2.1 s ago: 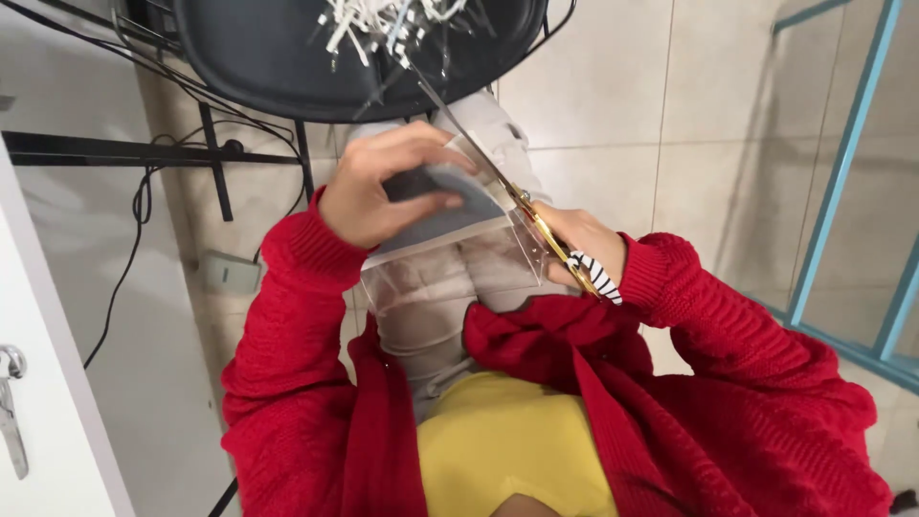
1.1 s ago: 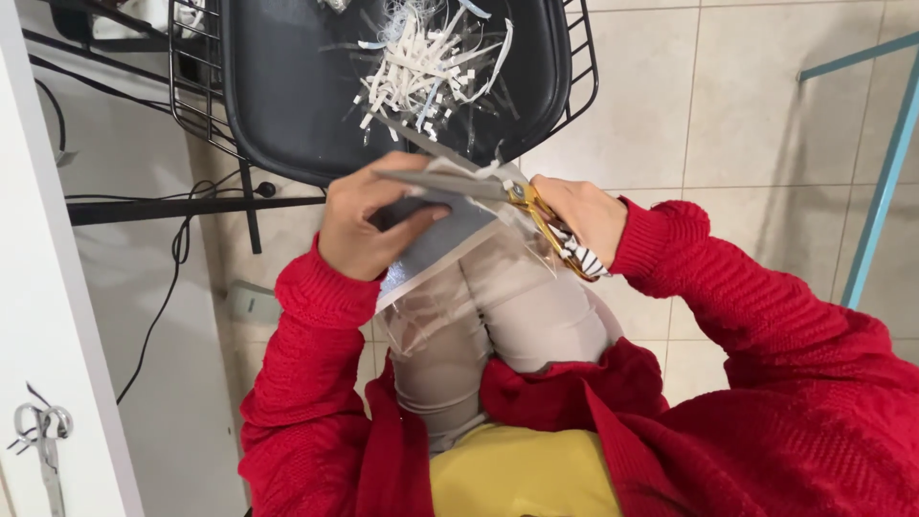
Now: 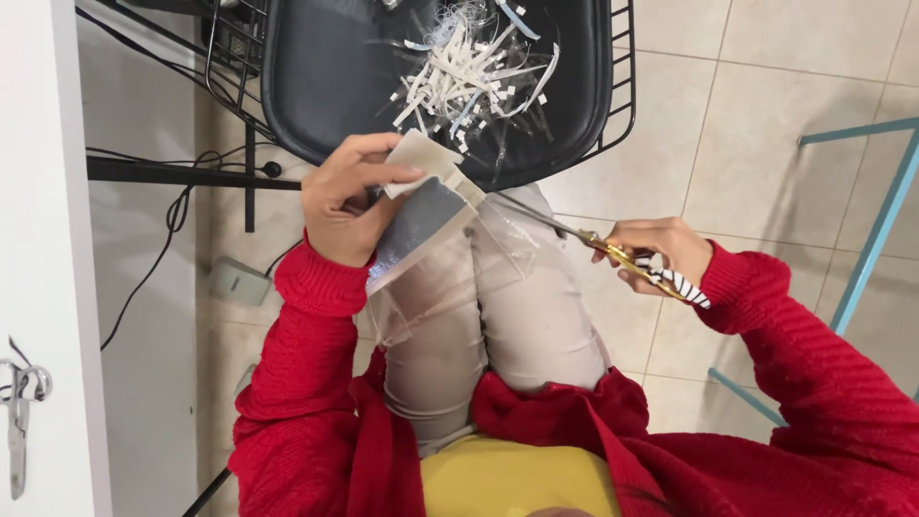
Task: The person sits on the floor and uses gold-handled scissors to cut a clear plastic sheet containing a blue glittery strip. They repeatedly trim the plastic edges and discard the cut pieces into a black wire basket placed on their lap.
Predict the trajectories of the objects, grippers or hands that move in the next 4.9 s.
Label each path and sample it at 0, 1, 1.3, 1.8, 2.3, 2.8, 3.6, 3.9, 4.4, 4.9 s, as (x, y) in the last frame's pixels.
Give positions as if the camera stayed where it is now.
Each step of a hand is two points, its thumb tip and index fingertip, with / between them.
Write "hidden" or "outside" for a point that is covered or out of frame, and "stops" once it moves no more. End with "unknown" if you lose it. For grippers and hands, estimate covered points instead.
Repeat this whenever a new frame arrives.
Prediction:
gold-handled scissors: (586, 237) (511, 210) (509, 207) (516, 198) (512, 177) (541, 122) (612, 222) (627, 251) (618, 276) (685, 311)
clear plastic sheet with blue glittery strip: (438, 234) (476, 273) (473, 270) (478, 265) (481, 256) (478, 236) (403, 221) (421, 289) (473, 348) (482, 366)
left hand: (421, 180)/(417, 175) (449, 230)/(449, 224) (449, 229)/(449, 219) (458, 217)/(456, 202) (468, 202)/(462, 186) (461, 176)/(455, 157) (295, 234)/(282, 228) (318, 311)/(304, 288) (382, 301)/(384, 305) (395, 306)/(398, 318)
right hand: (615, 272)/(606, 262) (535, 245)/(520, 212) (531, 257)/(518, 218) (544, 253)/(535, 213) (529, 209)/(529, 191) (534, 163)/(546, 149) (516, 285)/(566, 252) (538, 304)/(572, 273) (584, 341)/(574, 296) (585, 338)/(634, 341)

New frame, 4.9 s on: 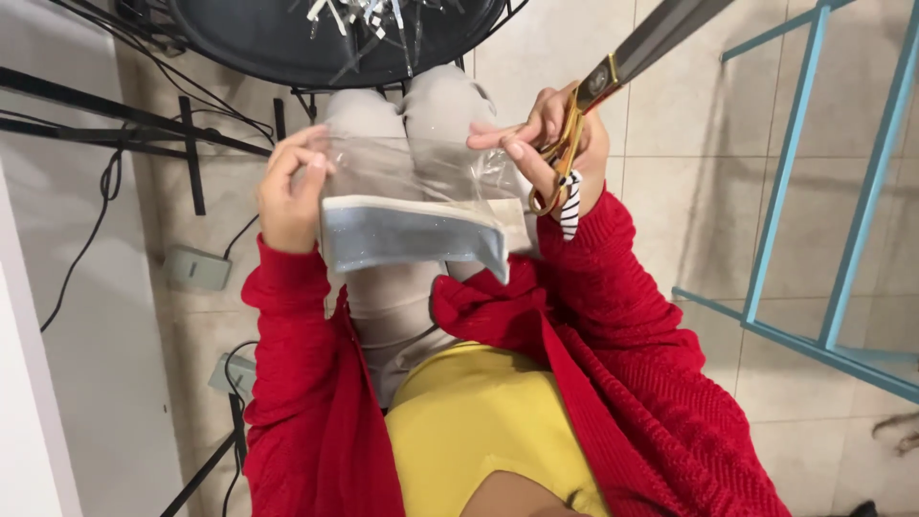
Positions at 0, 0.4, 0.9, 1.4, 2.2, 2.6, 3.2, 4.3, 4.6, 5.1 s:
gold-handled scissors: (597, 83) (538, 138) (557, 124) (538, 141) (510, 120) (520, 176) (506, 247) (508, 242) (506, 242) (507, 249)
clear plastic sheet with blue glittery strip: (416, 204) (427, 202) (443, 210) (448, 222) (415, 177) (408, 164) stops
left hand: (324, 164)/(329, 178) (450, 199)/(432, 164) (443, 159)/(437, 175) (450, 214)/(474, 147) (416, 139)/(401, 128) (413, 109)/(405, 107) stops
right hand: (509, 143)/(555, 132) (470, 164)/(513, 163) (455, 197)/(526, 177) (473, 197)/(523, 181) (470, 187)/(495, 172) (511, 224)/(514, 220) (505, 292)/(511, 284) (501, 287)/(510, 284) (497, 287)/(518, 291) (503, 291)/(521, 296)

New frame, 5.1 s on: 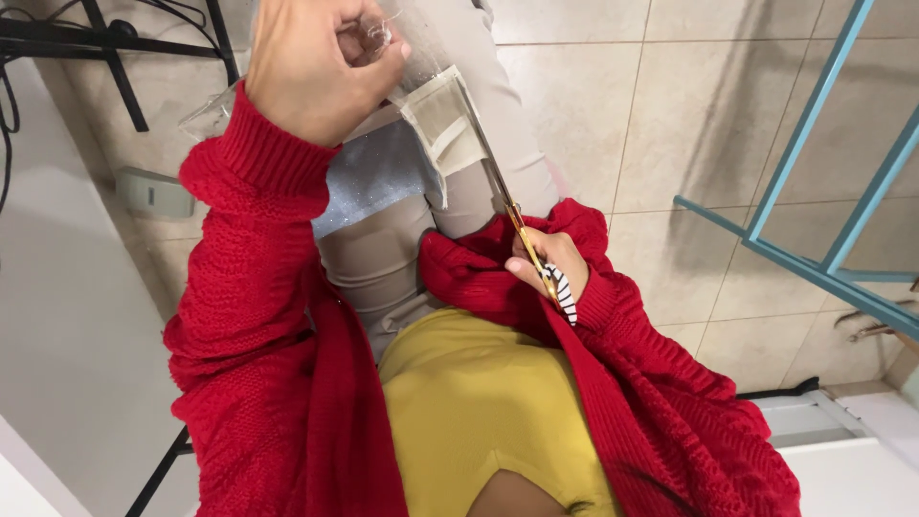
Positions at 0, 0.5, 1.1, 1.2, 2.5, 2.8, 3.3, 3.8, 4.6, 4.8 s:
clear plastic sheet with blue glittery strip: (395, 136) (408, 145) (414, 160) (414, 159) (427, 173) (432, 185) (433, 188) (439, 199) stops
left hand: (396, 47)/(386, 53) (413, 64)/(397, 65) (423, 80)/(405, 81) (423, 80)/(406, 81) (433, 101)/(416, 107) (445, 123)/(434, 116) (445, 128)/(435, 128) (456, 138)/(445, 135) stops

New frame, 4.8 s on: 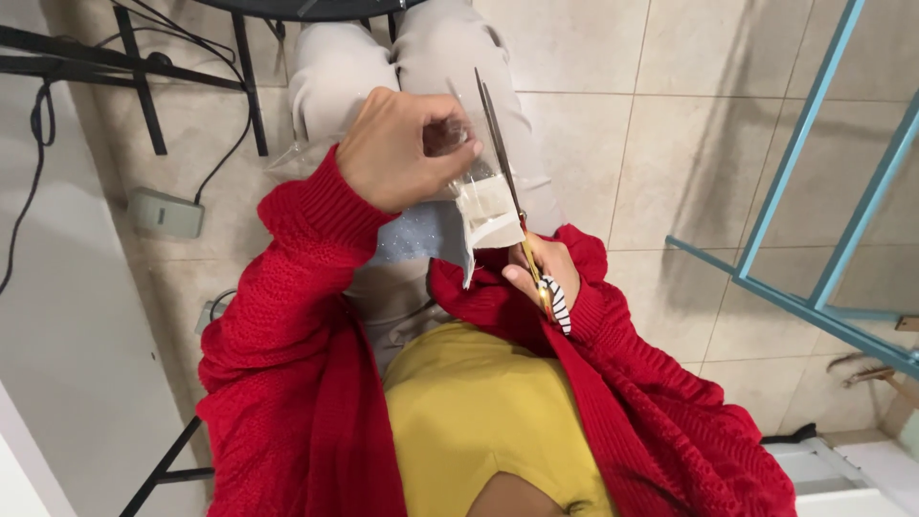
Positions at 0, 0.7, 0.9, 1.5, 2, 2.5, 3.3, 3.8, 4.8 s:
gold-handled scissors: (523, 227) (518, 222) (518, 218) outside outside outside outside (532, 19) (517, 200)
clear plastic sheet with blue glittery strip: (454, 207) (446, 211) (444, 208) outside outside outside (346, 115) (370, 201) (416, 239)
left hand: (472, 146)/(463, 146) (466, 142)/(462, 143) (464, 140)/(460, 141) outside outside outside (348, 71)/(369, 72) (388, 132)/(405, 119) (451, 148)/(459, 151)
right hand: (503, 270)/(524, 269) (498, 266)/(498, 242) (495, 262)/(498, 236) (477, 36)/outside outside outside (455, 36)/(459, 18) (482, 122)/(483, 129) (520, 269)/(514, 234)

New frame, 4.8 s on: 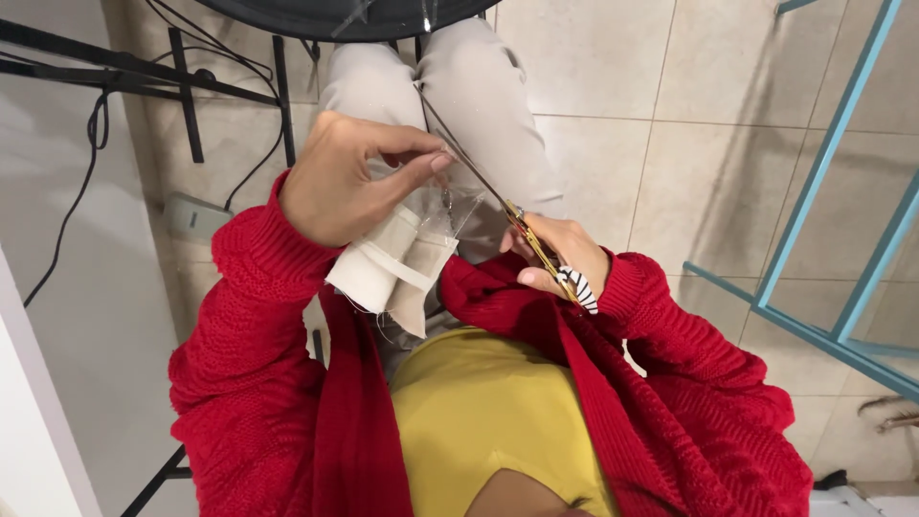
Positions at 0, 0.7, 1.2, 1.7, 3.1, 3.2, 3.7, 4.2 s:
gold-handled scissors: (514, 215) (513, 217) (514, 222) (491, 170) outside outside (401, 91) (533, 128)
clear plastic sheet with blue glittery strip: (409, 244) (405, 242) (409, 251) (397, 233) (386, 66) (392, 80) (361, 128) (378, 214)
left hand: (444, 158)/(452, 161) (442, 156)/(444, 167) (444, 166)/(450, 166) (438, 141)/(447, 135) (439, 2)/outside (433, 20)/outside (372, 142)/(388, 146) (337, 249)/(331, 240)
right hand: (515, 282)/(512, 250) (515, 282)/(526, 261) (515, 284)/(522, 272) (487, 248)/(498, 218) (461, 23)/outside (435, 18)/outside (396, 130)/(387, 43) (458, 229)/(493, 113)

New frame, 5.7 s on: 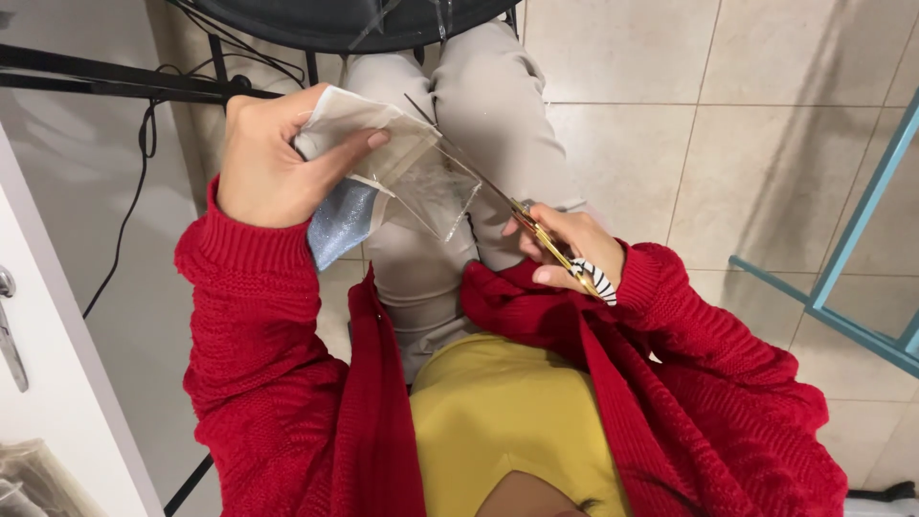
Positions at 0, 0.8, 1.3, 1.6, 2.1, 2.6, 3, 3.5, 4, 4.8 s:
gold-handled scissors: (520, 211) (515, 213) (521, 214) (526, 216) (513, 211) (516, 220) (515, 208) (555, 236) (544, 260) (507, 218)
clear plastic sheet with blue glittery strip: (391, 172) (387, 180) (389, 179) (393, 179) (411, 200) (413, 208) (420, 214) (392, 208) (387, 215) (426, 228)
left hand: (374, 142)/(372, 119) (372, 152)/(369, 132) (381, 150)/(382, 127) (388, 150)/(389, 118) (411, 172)/(409, 152) (414, 176)/(408, 162) (427, 183)/(406, 178) (381, 175)/(382, 149) (376, 186)/(375, 166) (433, 192)/(407, 201)
right hand: (533, 282)/(512, 234) (521, 287)/(510, 232) (524, 281)/(521, 239) (528, 283)/(522, 241) (520, 282)/(519, 243) (514, 285)/(535, 261) (516, 280)/(530, 245) (562, 296)/(558, 266) (565, 319)/(547, 283) (515, 289)/(517, 253)

